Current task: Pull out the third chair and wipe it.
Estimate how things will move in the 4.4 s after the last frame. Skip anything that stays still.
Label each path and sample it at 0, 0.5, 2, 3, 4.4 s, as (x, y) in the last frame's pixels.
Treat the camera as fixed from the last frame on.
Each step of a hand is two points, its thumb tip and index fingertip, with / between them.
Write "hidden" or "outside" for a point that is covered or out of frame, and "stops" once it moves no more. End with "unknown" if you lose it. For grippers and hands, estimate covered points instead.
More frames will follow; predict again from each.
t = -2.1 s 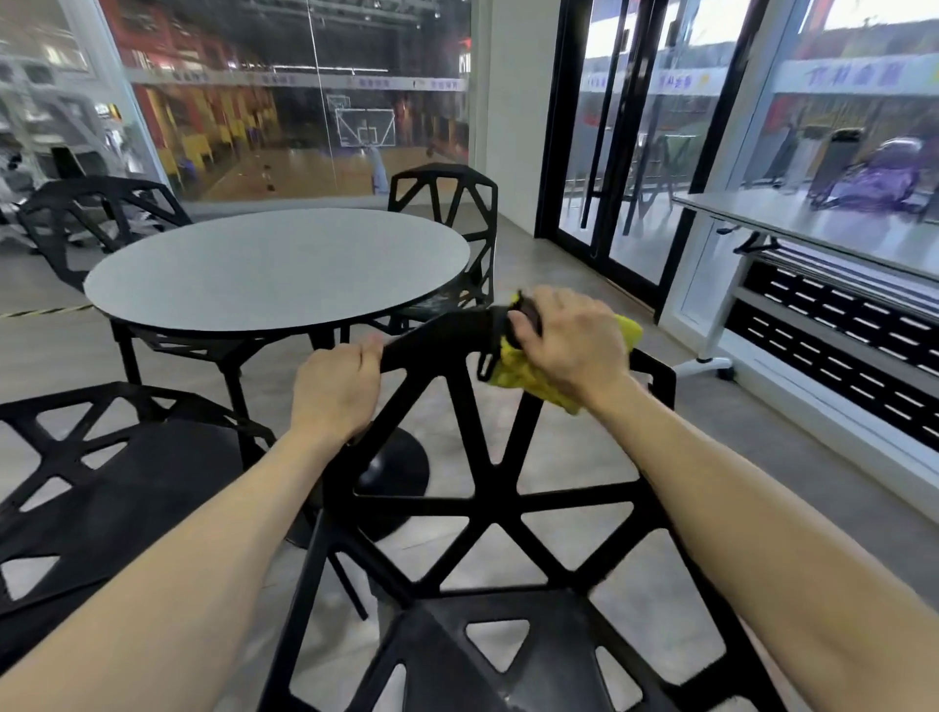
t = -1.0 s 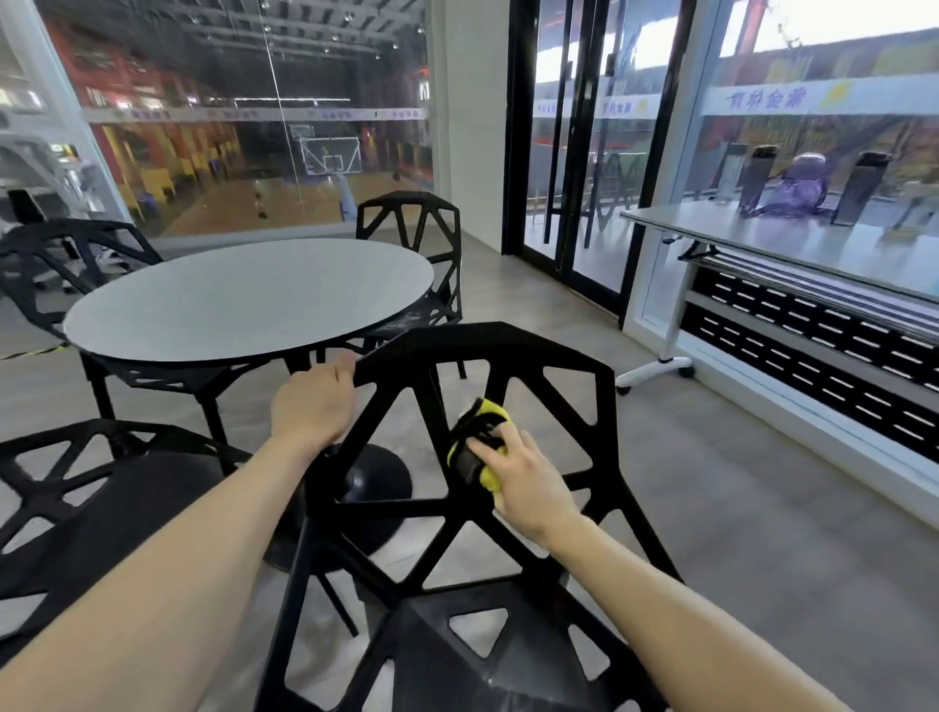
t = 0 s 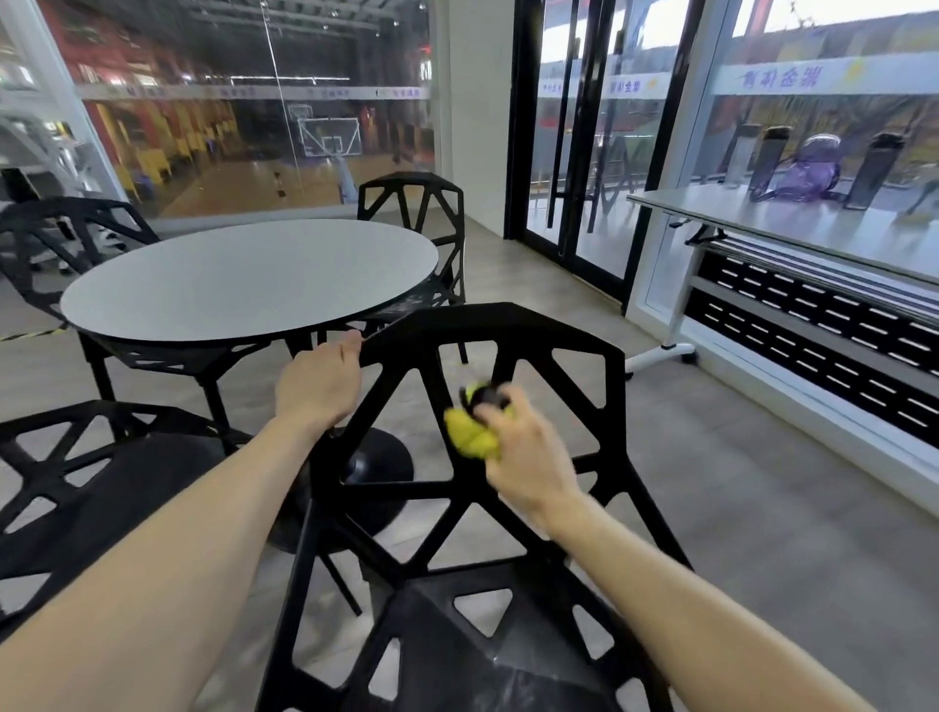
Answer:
yellow and grey cleaning cloth: (477, 420) (474, 524) (598, 459) (467, 486) (411, 338)
left hand: (346, 331)/(346, 368) (347, 331)/(343, 373) (485, 372)/(491, 296) (329, 370)/(335, 379) (302, 531)/(319, 535)
right hand: (501, 446)/(480, 412) (473, 551)/(472, 543) (586, 471)/(595, 444) (465, 507)/(469, 477) (413, 341)/(426, 308)

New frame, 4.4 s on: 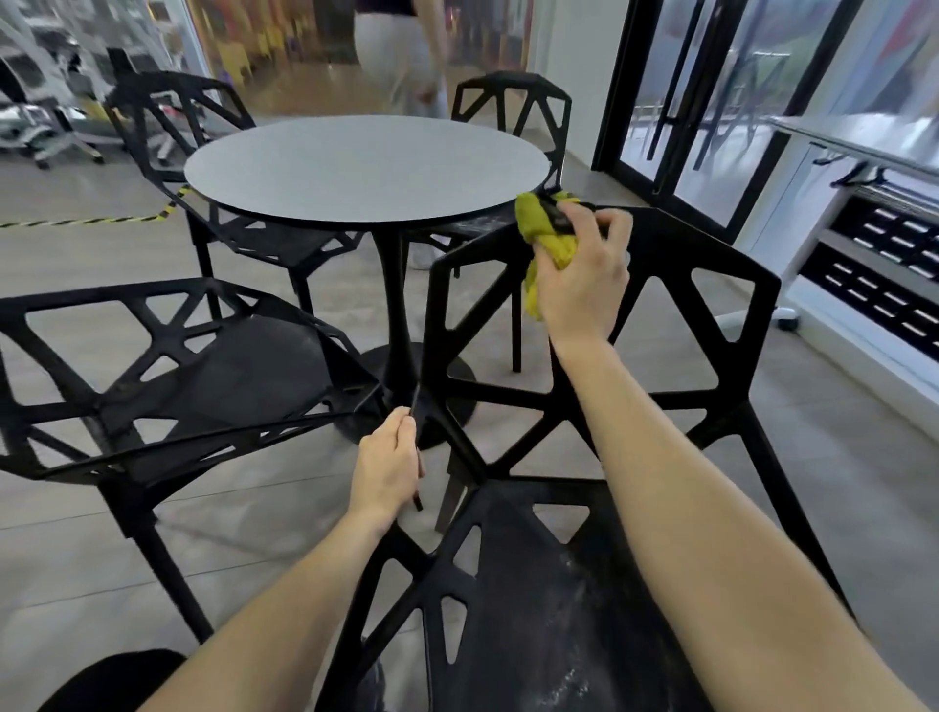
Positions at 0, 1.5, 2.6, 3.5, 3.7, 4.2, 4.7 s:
yellow and grey cleaning cloth: (543, 238) (516, 423) (519, 461) (608, 494) (570, 430) (629, 409) (660, 444)
left hand: (405, 418)/(423, 424) (403, 416)/(420, 433) (403, 416)/(409, 409) (437, 439)/(443, 394) (501, 421)/(504, 379) (507, 443)/(511, 385) (506, 443)/(511, 380)
right hand: (544, 240)/(566, 205) (515, 422)/(515, 396) (518, 458)/(529, 442) (609, 495)/(607, 472) (576, 442)/(574, 417) (625, 424)/(626, 402) (666, 446)/(664, 427)

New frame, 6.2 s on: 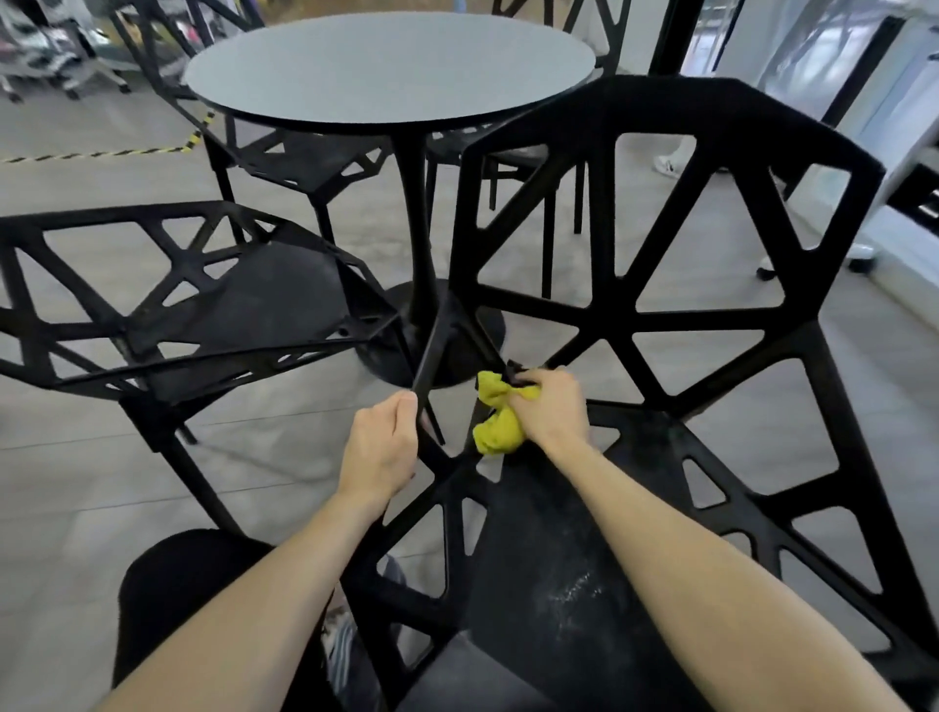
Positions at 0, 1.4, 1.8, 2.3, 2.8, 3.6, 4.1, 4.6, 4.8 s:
yellow and grey cleaning cloth: (499, 411) (423, 476) (489, 432) (484, 487) (578, 481) (598, 419) (599, 455) (530, 434) (601, 443)
left hand: (405, 392)/(407, 433) (374, 449)/(388, 505) (375, 448)/(402, 499) (376, 447)/(401, 497) (533, 476)/(523, 383) (546, 426)/(555, 405) (451, 468)/(440, 450) (453, 459)/(442, 460) (453, 459)/(442, 460)
right hand: (510, 395)/(509, 376) (416, 486)/(409, 458) (493, 438)/(485, 414) (481, 470)/(470, 451) (588, 511)/(567, 463) (640, 451)/(643, 442) (570, 479)/(574, 426) (496, 452)/(505, 401) (582, 460)/(587, 411)

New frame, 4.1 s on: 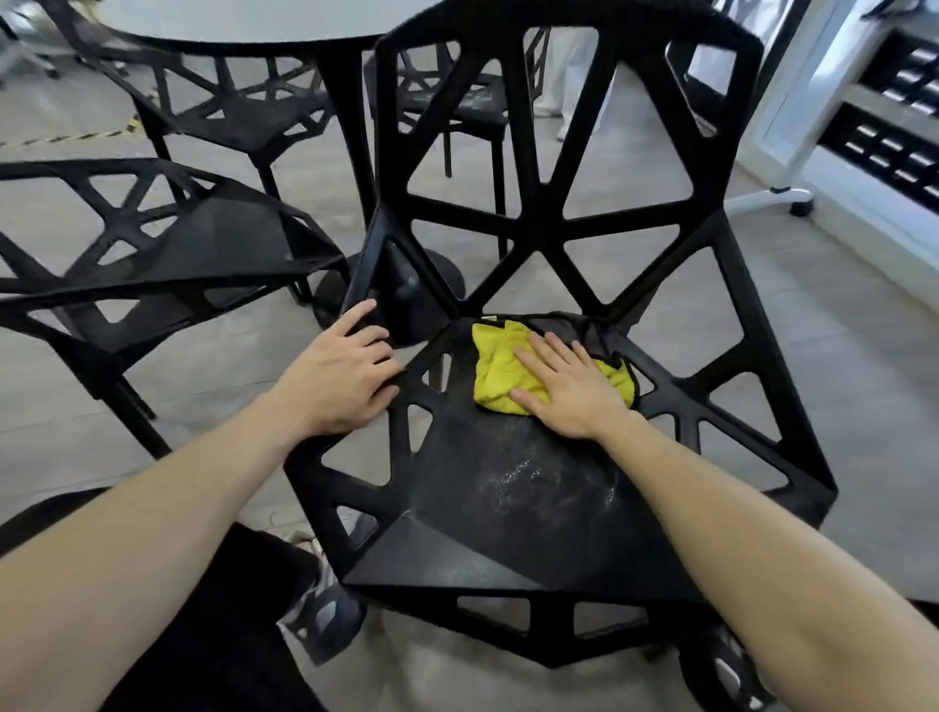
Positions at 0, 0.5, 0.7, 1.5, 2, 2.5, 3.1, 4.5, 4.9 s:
yellow and grey cleaning cloth: (540, 367) (475, 355) (543, 358) (490, 358) (562, 368) (521, 377) (573, 415) (505, 471) (527, 512)
left hand: (395, 384)/(386, 372) (394, 373)/(387, 380) (394, 372)/(386, 379) (395, 375)/(385, 381) (393, 373)/(383, 378) (386, 364)/(377, 372) (402, 453)/(401, 425) (376, 444)/(376, 442) (373, 440)/(378, 440)
right hand: (513, 390)/(517, 345) (441, 372)/(450, 327) (525, 374)/(530, 331) (480, 374)/(483, 332) (549, 386)/(551, 350) (507, 378)/(522, 347) (555, 415)/(559, 373) (467, 502)/(517, 456) (493, 534)/(522, 458)

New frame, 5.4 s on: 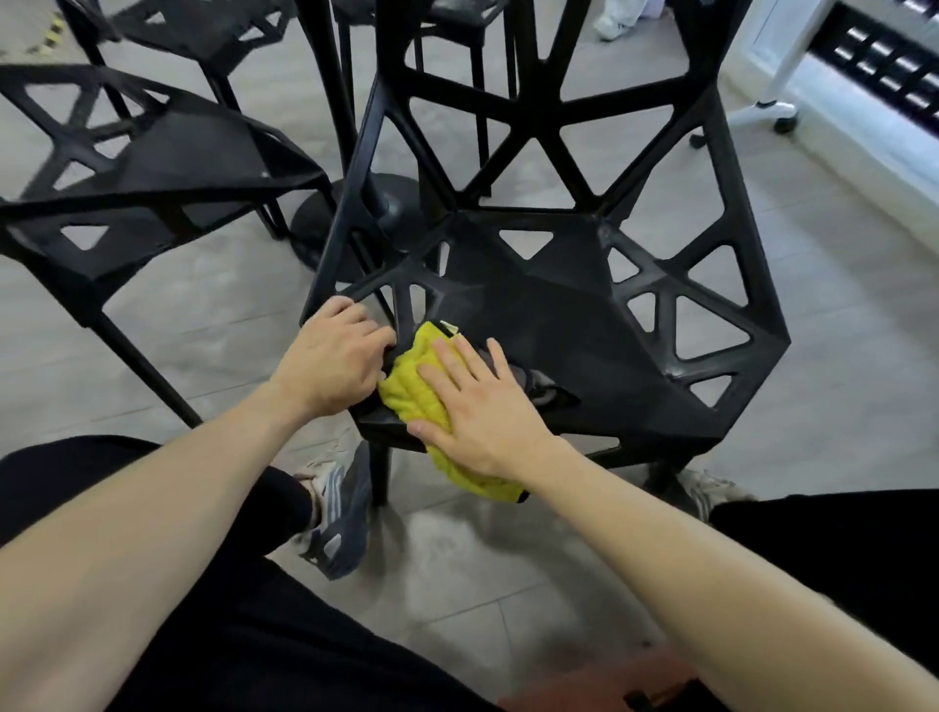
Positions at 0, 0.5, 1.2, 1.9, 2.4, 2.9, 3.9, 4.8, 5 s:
yellow and grey cleaning cloth: (452, 408) (470, 271) (446, 346) (442, 274) (475, 272) (454, 275) (559, 369) (564, 255) (584, 269)
left hand: (372, 350)/(374, 351) (376, 337)/(358, 350) (385, 345)/(366, 349) (370, 335)/(312, 260) (374, 332)/(315, 260) (374, 329)/(316, 257) (464, 320)/(453, 289) stops
right hand: (415, 420)/(432, 365) (444, 263)/(471, 230) (423, 359)/(418, 314) (427, 286)/(426, 239) (460, 285)/(457, 242) (433, 294)/(448, 251) (532, 358)/(529, 317) (543, 244)/(566, 214) (567, 263)/(581, 233)

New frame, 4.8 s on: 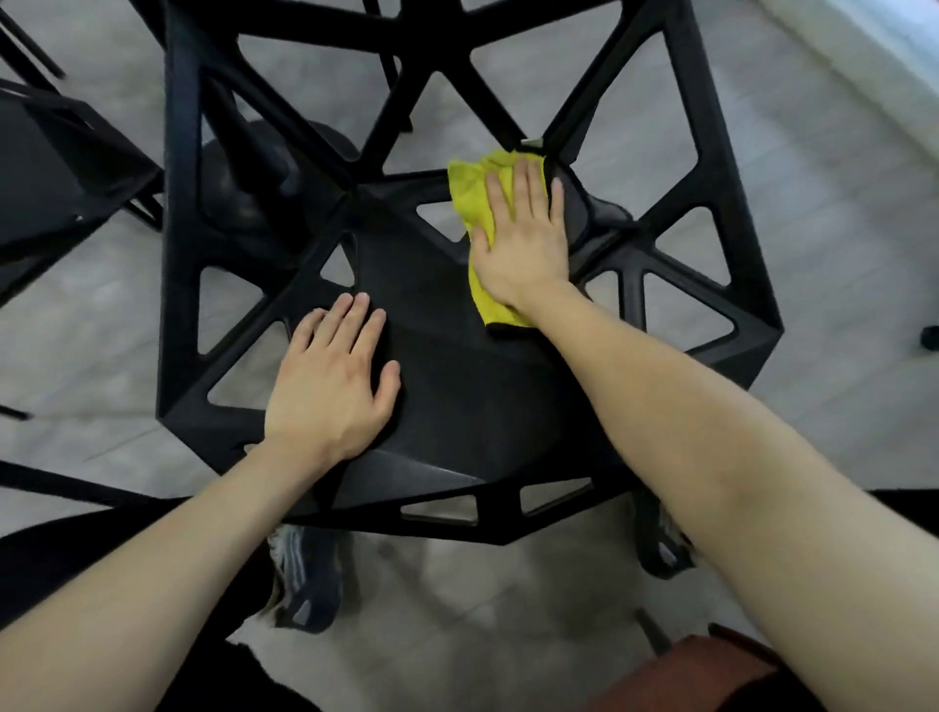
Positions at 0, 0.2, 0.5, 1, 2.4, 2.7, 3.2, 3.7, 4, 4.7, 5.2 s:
yellow and grey cleaning cloth: (506, 235) (533, 253) (612, 367) (527, 240) (377, 444) (374, 448) (315, 437) (323, 443) (378, 471) (459, 397) (391, 342)
left hand: (393, 357)/(371, 306) (394, 356)/(372, 306) (399, 355)/(391, 321) (473, 387)/(465, 350) (251, 458)/(182, 381) (262, 460)/(173, 368) (238, 450)/(179, 374) (239, 441)/(180, 370) (287, 404)/(317, 370) (361, 370)/(302, 361) (180, 296)/(167, 297)
right hand: (478, 227)/(501, 179) (511, 253)/(523, 204) (582, 384)/(584, 327) (501, 240)/(511, 189) (322, 486)/(361, 379) (318, 520)/(340, 382) (269, 498)/(314, 401) (287, 517)/(317, 404) (400, 424)/(415, 370) (627, 187)/(626, 174) (702, 123)/(727, 113)

